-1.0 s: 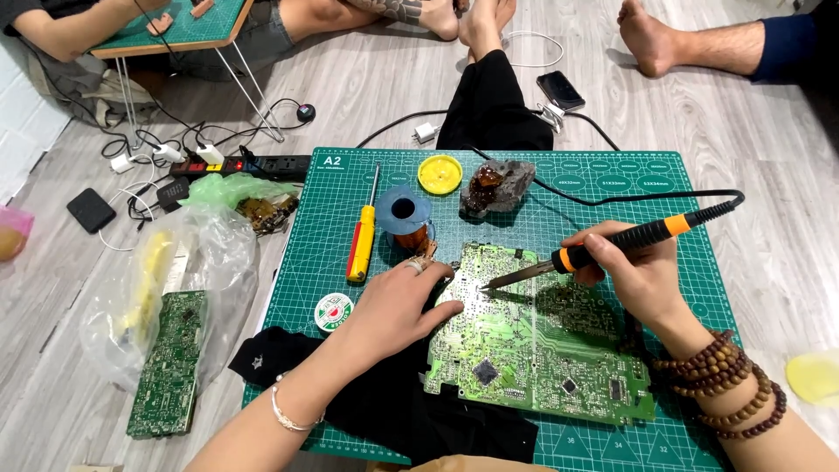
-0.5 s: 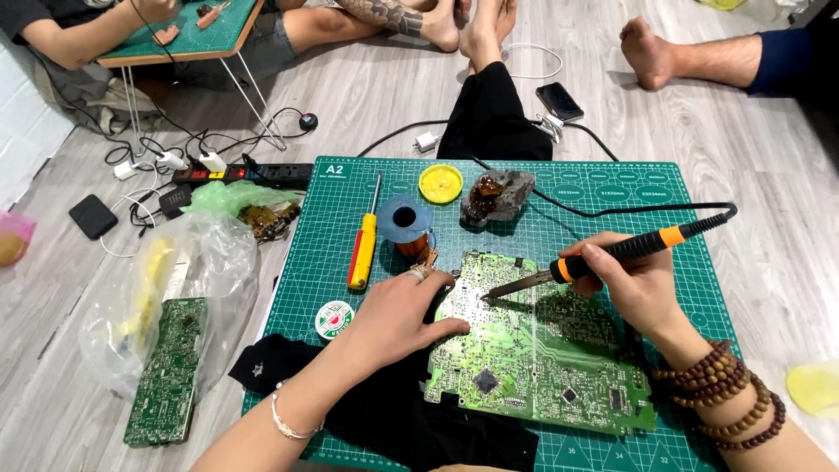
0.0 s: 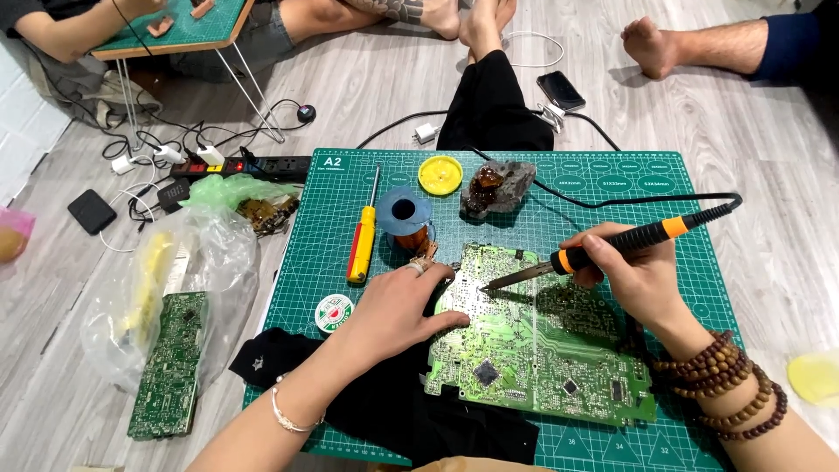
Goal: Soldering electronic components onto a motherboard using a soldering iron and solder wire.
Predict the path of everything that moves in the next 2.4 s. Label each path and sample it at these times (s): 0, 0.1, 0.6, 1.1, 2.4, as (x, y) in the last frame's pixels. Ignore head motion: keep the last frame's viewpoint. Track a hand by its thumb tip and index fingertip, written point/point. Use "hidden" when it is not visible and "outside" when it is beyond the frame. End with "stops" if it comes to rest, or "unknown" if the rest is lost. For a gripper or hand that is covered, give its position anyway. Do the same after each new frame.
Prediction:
black and orange soldering iron: (604, 246) (603, 247) (604, 246) (611, 243) (618, 237)
left hand: (464, 318)/(449, 274) (465, 317)/(449, 273) (464, 318)/(449, 274) (464, 320)/(448, 275) (451, 286)/(444, 285)
right hand: (587, 236)/(567, 248) (588, 236)/(567, 249) (587, 236)/(568, 248) (593, 230)/(572, 242) (599, 228)/(580, 232)

